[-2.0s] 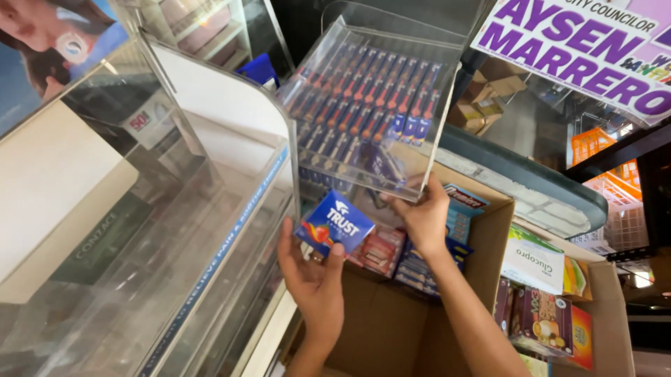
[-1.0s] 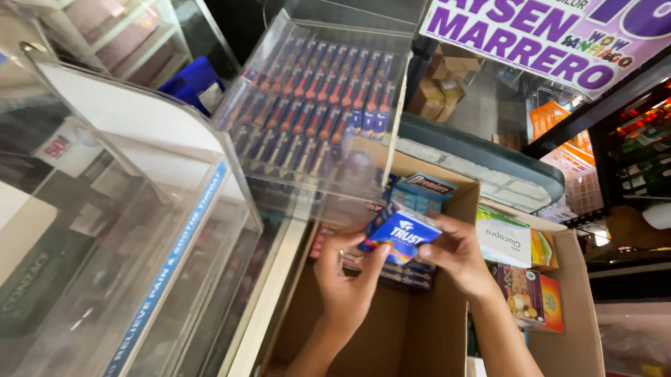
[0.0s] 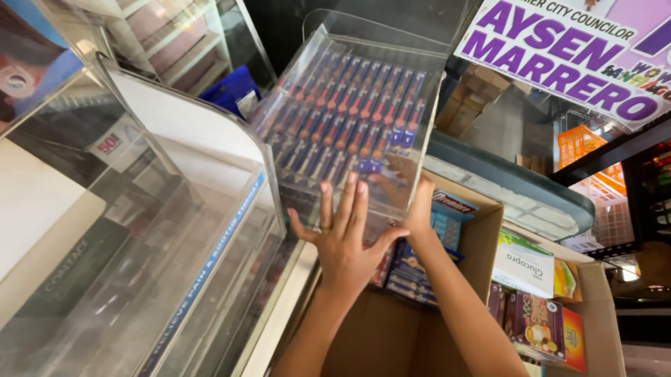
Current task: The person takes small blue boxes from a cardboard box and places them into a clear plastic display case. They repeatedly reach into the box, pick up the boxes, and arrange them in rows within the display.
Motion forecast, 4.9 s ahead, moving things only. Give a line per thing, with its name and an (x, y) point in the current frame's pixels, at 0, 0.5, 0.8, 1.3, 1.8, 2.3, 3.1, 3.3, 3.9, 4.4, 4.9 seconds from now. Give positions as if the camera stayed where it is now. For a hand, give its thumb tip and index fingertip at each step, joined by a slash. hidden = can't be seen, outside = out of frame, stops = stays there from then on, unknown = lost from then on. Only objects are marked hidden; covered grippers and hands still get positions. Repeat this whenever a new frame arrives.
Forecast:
left hand: (404, 228)/(359, 184) (405, 224)/(359, 180) (374, 256)/(365, 241) (324, 254)/(325, 245) (336, 249)/(338, 242) (363, 255)/(365, 252) (388, 297)/(392, 269) (381, 302)/(383, 275) (488, 347)/(484, 341) outside outside
right hand: (374, 175)/(390, 157) (413, 180)/(419, 167) (467, 209)/(465, 206) (369, 281)/(375, 244) (377, 262)/(381, 242) (376, 272)/(371, 256) (425, 255)/(427, 249) (428, 251)/(428, 248) outside/(571, 375) outside outside

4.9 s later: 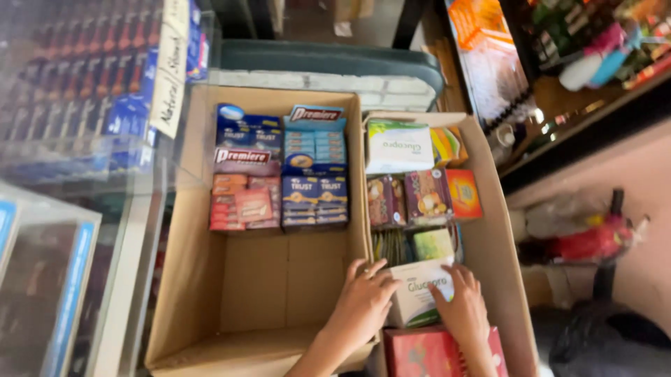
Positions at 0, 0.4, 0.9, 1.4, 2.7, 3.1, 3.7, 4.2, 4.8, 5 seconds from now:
white and green Glucopro box: (421, 292) (440, 296) (438, 299) (440, 292) (469, 305) stops
open blue carton of Trust boxes: hidden hidden hidden hidden hidden hidden hidden (569, 260) (571, 292) (515, 289)
left hand: (389, 302)/(398, 281) (448, 346)/(438, 318) (457, 353)/(442, 327) (464, 349)/(433, 308) (610, 322)/(609, 306) (551, 269)/(547, 265) (545, 244)/(542, 245) (564, 259)/(565, 232) (549, 299)/(495, 239) (496, 296)/(431, 251)
right hand: (429, 286)/(444, 264) (450, 286)/(457, 268) (446, 291)/(446, 264) (441, 293)/(431, 277) (552, 313)/(548, 305) (493, 312)/(497, 311) (474, 300)/(483, 288) (589, 295)/(585, 282) (588, 297)/(571, 270) (539, 288)/(524, 262)

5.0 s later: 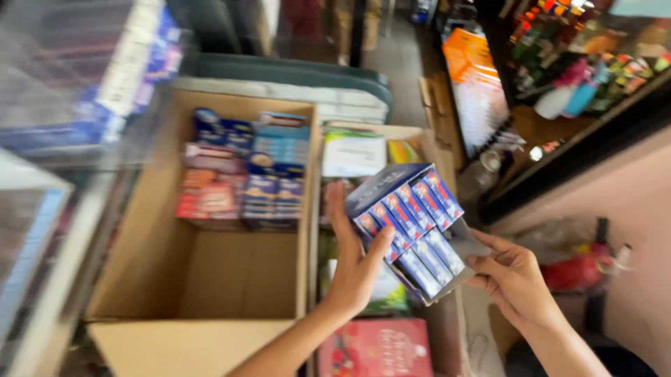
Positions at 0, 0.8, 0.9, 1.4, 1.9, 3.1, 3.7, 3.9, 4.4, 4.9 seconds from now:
open blue carton of Trust boxes: (411, 230) (300, 238) (299, 241) (291, 238) (292, 227) (247, 230) stops
small blue Trust box with orange swirl: hidden hidden hidden hidden hidden (295, 188) (271, 176) (274, 177) (284, 98) (231, 69)
small blue Trust box with orange swirl: hidden hidden hidden hidden hidden (272, 180) (244, 174) (232, 171) (241, 171) (248, 178)
left hand: (393, 237)/(343, 192) (256, 239)/(249, 202) (255, 235)/(257, 205) (277, 218)/(280, 211) (285, 210)/(288, 200) (273, 180)/(271, 160) (246, 178)/(269, 171) (221, 165)/(257, 167) (222, 168)/(255, 163) (236, 173)/(260, 169)
right hand: (477, 262)/(469, 238) (342, 260)/(345, 246) (337, 259)/(345, 247) (316, 238)/(295, 200) (319, 240)/(305, 202) (290, 197)/(279, 166) (262, 185)/(262, 151) (269, 177)/(272, 157) (286, 99)/(290, 95) (223, 89)/(229, 60)

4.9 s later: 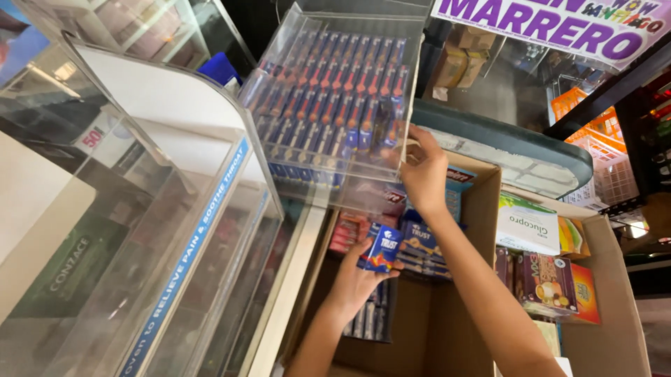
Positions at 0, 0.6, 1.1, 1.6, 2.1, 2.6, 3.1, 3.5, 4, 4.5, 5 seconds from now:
open blue carton of Trust boxes: (369, 312) (369, 312) (369, 312) (369, 312) (369, 312) (387, 311) stops
small blue Trust box with orange swirl: (382, 248) (385, 251) (431, 176) (398, 136) (404, 139) stops
left hand: (366, 238)/(390, 239) (363, 237)/(392, 236) (363, 238)/(387, 233) (388, 244)/(373, 208) (384, 247)/(380, 213) (385, 278)/(388, 270) (377, 308)/(388, 275) (373, 310)/(386, 275) (374, 304)/(385, 275) (375, 311)/(390, 269) (372, 305)/(389, 267)
right hand: (385, 153)/(401, 126) (412, 167)/(414, 158) (436, 187)/(437, 170) (403, 168)/(412, 141) (409, 163)/(415, 145) (401, 296)/(400, 296) (396, 293)/(398, 294) (395, 293)/(400, 293) (394, 297)/(399, 296) (392, 303)/(397, 302) (399, 294)/(401, 292)

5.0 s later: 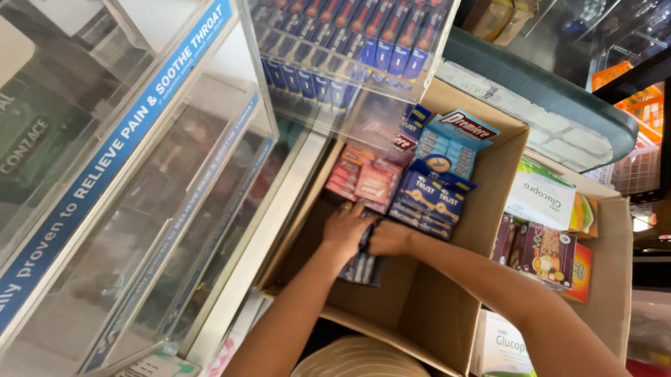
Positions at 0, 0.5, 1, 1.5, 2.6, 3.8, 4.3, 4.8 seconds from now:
small blue Trust box with orange swirl: hidden (390, 239) (415, 230) (425, 240) (401, 204) (499, 69) outside (434, 16)
left hand: (352, 254)/(375, 219) (351, 235)/(368, 218) (404, 234)/(407, 219) (407, 266)/(402, 239) (410, 231)/(388, 172) (423, 160)/(437, 145) (393, 157)/(396, 134) (393, 156)/(398, 135)
right hand: (382, 247)/(385, 246) (399, 237)/(386, 235) (430, 237)/(429, 220) (439, 243)/(438, 220) (406, 234)/(409, 212) (472, 89)/(512, 64) (449, 20)/outside (448, 23)/outside

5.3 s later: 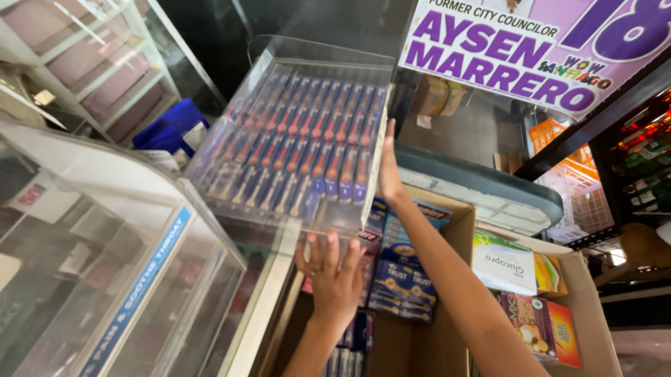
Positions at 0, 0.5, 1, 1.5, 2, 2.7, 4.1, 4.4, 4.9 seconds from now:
open blue carton of Trust boxes: (350, 348) (350, 348) (345, 364) (346, 361) (343, 368) stops
small blue Trust box with gold swirl: hidden hidden hidden hidden (381, 331) (385, 238) (323, 217) (317, 200) (317, 200)
small blue Trust box with gold swirl: hidden hidden hidden hidden (360, 323) (324, 306) (316, 318) (310, 312) (401, 258)
left hand: (361, 255)/(356, 241) (344, 300)/(340, 301) (327, 323)/(330, 321) (326, 320)/(340, 305) (357, 351)/(361, 298) (321, 316)/(329, 314) (320, 329)/(323, 316) (316, 326)/(320, 317) (328, 317)/(306, 286)
right hand: (381, 146)/(382, 127) (382, 308)/(372, 299) (349, 372)/(337, 367) (353, 371)/(343, 365) (394, 338)/(387, 310) (395, 247)/(396, 218) (317, 242)/(324, 216) (355, 240)/(352, 237) (410, 259)/(426, 228)

